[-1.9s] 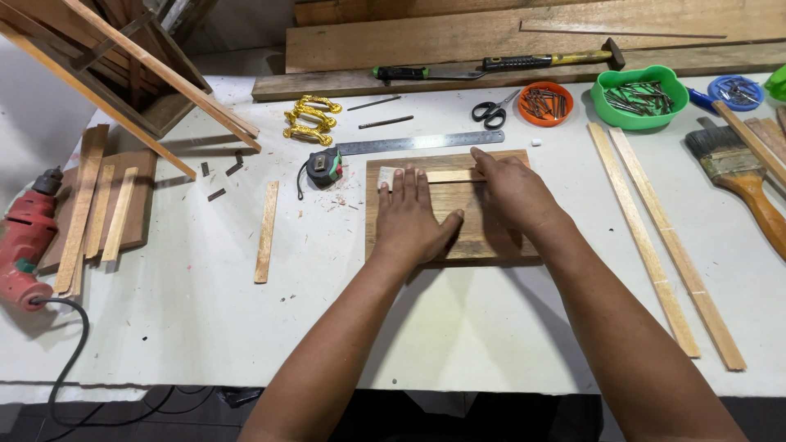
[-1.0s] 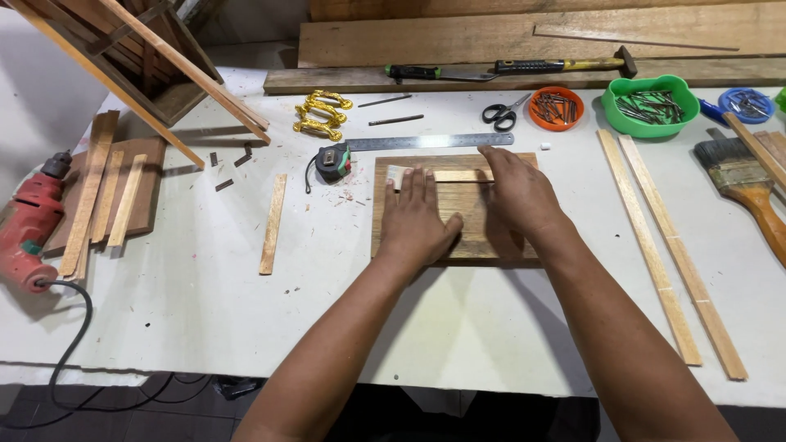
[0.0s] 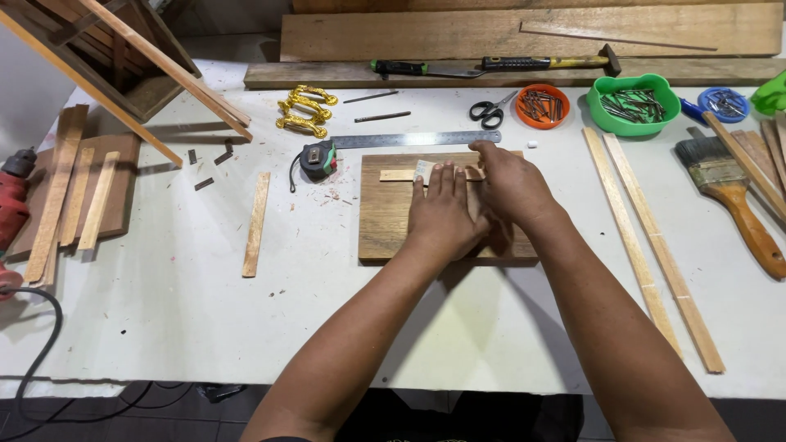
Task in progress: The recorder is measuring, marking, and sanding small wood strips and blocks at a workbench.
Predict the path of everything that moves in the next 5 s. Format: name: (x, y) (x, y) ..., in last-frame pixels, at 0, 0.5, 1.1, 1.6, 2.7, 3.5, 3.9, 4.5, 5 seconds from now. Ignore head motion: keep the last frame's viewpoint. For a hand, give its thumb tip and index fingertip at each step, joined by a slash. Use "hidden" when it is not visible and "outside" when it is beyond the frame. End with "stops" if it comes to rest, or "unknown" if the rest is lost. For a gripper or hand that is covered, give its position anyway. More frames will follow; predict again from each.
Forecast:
short thin wood strip: (438, 174) (441, 171) (433, 174) (447, 174) (439, 176) (434, 177) (453, 158) (441, 184) (450, 185)
folded piece of sandpaper: (435, 173) (389, 173) (454, 172) (393, 176) hidden hidden (442, 160) (458, 178) (421, 189)
left hand: (490, 216)/(459, 170) (436, 211)/(408, 167) (508, 209)/(480, 165) (444, 209)/(412, 168) (414, 183)/(404, 168) (393, 168)/(390, 155) (442, 167)/(447, 149) (468, 199)/(476, 178) (468, 234)/(433, 179)
right hand: (485, 176)/(476, 146) (491, 175)/(480, 141) (494, 173)/(493, 124) (508, 180)/(495, 136) (469, 181)/(473, 170) (456, 187)/(464, 170) (451, 170)/(456, 146) (494, 191)/(494, 177) (494, 191)/(494, 179)

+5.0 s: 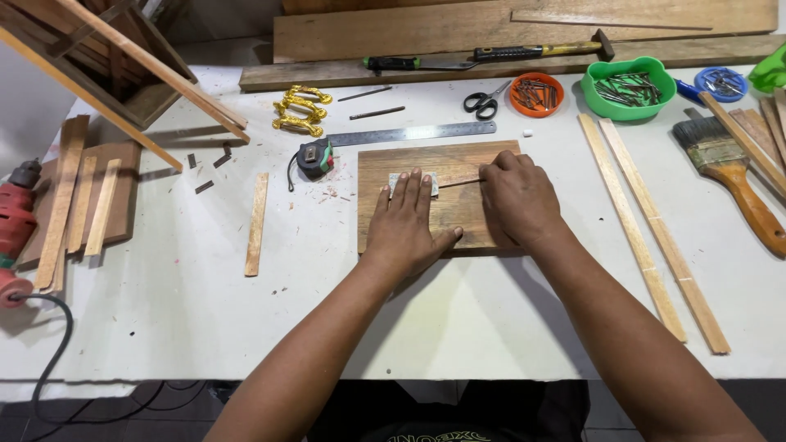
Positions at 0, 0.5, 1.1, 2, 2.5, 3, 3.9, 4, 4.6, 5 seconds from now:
folded piece of sandpaper: (413, 185) (447, 182) (387, 190) (390, 193) (425, 189) (426, 188) (430, 188) (451, 186) (411, 188) (469, 179)
left hand: (461, 228)/(425, 175) (498, 227)/(462, 175) (449, 227)/(399, 177) (454, 227)/(401, 181) (480, 234)/(440, 181) (481, 227)/(439, 175) (489, 229)/(444, 177) (505, 229)/(462, 175) (458, 225)/(421, 177) (492, 226)/(472, 167)

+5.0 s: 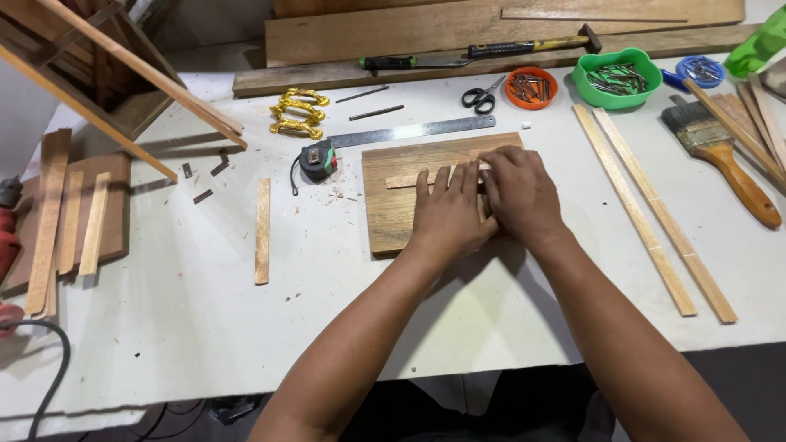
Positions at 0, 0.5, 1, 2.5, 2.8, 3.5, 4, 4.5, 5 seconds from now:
short thin wood strip: (442, 176) (438, 184) (442, 178) (440, 180) (441, 180) (437, 175) (434, 190) stops
folded piece of sandpaper: (470, 176) (454, 181) (493, 166) (491, 169) (433, 179) (439, 175) (413, 174) (406, 180) (271, 213)
left hand: (496, 220)/(472, 164) (448, 232)/(423, 187) (436, 226)/(423, 178) (407, 218)/(406, 185) (409, 217)/(410, 192) (408, 220)/(406, 186) (406, 209)/(396, 172) (404, 190)/(395, 173) (275, 227)/(260, 211)
right hand: (486, 174)/(485, 155) (444, 205)/(452, 177) (474, 192)/(485, 166) (486, 191)/(481, 170) (433, 202)/(424, 182) (433, 200)/(430, 180) (421, 198)/(411, 166) (417, 191)/(412, 173) (293, 216)/(277, 203)

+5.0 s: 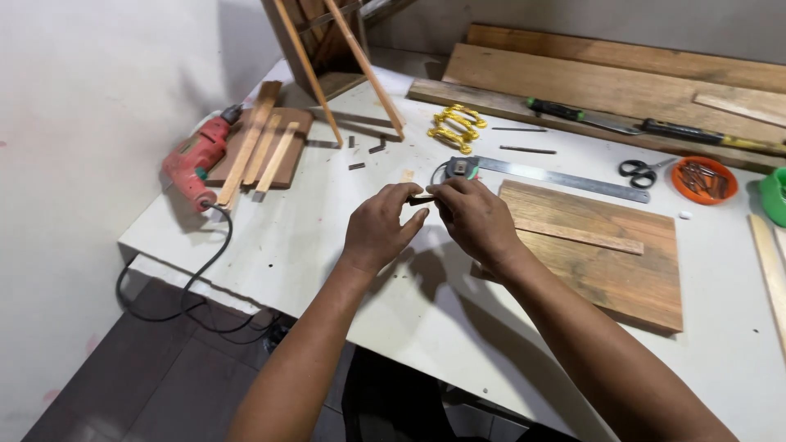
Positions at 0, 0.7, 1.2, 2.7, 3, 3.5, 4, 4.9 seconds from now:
short thin wood strip: (575, 236) (575, 236) (575, 236) (664, 218) outside outside outside outside
folded piece of sandpaper: (422, 196) (414, 248) hidden (423, 240) stops
left hand: (423, 209)/(416, 192) (398, 246)/(389, 249) (491, 232)/(488, 206) (635, 206)/(630, 177) outside/(785, 203) outside outside (580, 216)/(583, 195)
right hand: (439, 206)/(431, 190) (418, 233)/(413, 226) (503, 222)/(497, 207) (708, 257)/(730, 246) outside outside outside (587, 228)/(598, 199)

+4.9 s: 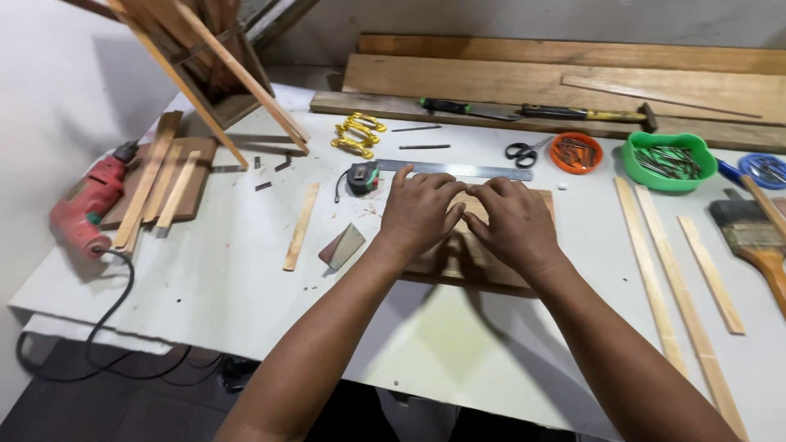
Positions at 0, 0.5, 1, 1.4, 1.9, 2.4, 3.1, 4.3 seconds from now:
short thin wood strip: (301, 226) (301, 226) (281, 231) (274, 225) (296, 186) (447, 180) (481, 210) (469, 217)
folded piece of sandpaper: (341, 247) (341, 247) (341, 247) (341, 247) (341, 247) (341, 247) (341, 247) (394, 218)
left hand: (461, 207)/(461, 186) (298, 226)/(291, 211) (287, 240)/(270, 234) (277, 235)/(262, 231) (293, 197)/(279, 173) (434, 189)/(428, 171) (461, 214)/(462, 202) (385, 228)/(376, 214)
right hand: (467, 217)/(470, 189) (312, 223)/(301, 205) (287, 219)/(277, 215) (279, 217)/(272, 208) (316, 190)/(310, 174) (468, 186)/(469, 174) (503, 219)/(501, 206) (395, 226)/(402, 211)

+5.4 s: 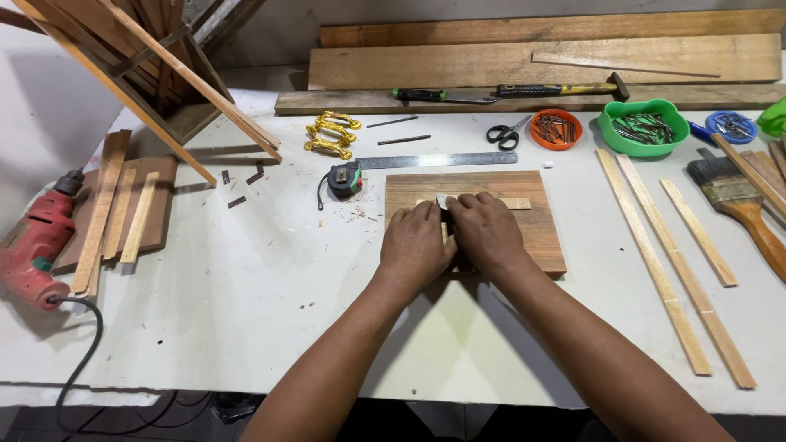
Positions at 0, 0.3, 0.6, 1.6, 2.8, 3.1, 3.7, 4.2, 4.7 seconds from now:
short thin wood strip: (473, 204) (444, 207) (444, 207) (447, 205) (481, 205) (481, 200) (457, 209) (438, 204) (455, 204)
folded piece of sandpaper: (452, 201) (472, 205) (499, 203) (477, 204) (448, 203) (441, 206) (426, 211) (443, 239) (469, 232)
left hand: (453, 239)/(434, 210) (436, 235)/(416, 217) (434, 237)/(412, 220) (417, 235)/(419, 199) (433, 230)/(431, 198) (449, 215)/(453, 190) (414, 225)/(420, 198) (420, 216)/(429, 197) (436, 213)/(435, 204)
right hand: (458, 226)/(452, 199) (477, 222)/(470, 201) (505, 219)/(500, 200) (485, 222)/(477, 205) (449, 221)/(443, 208) (464, 222)/(457, 211) (437, 225)/(424, 211) (461, 249)/(448, 231) (479, 195)/(473, 190)

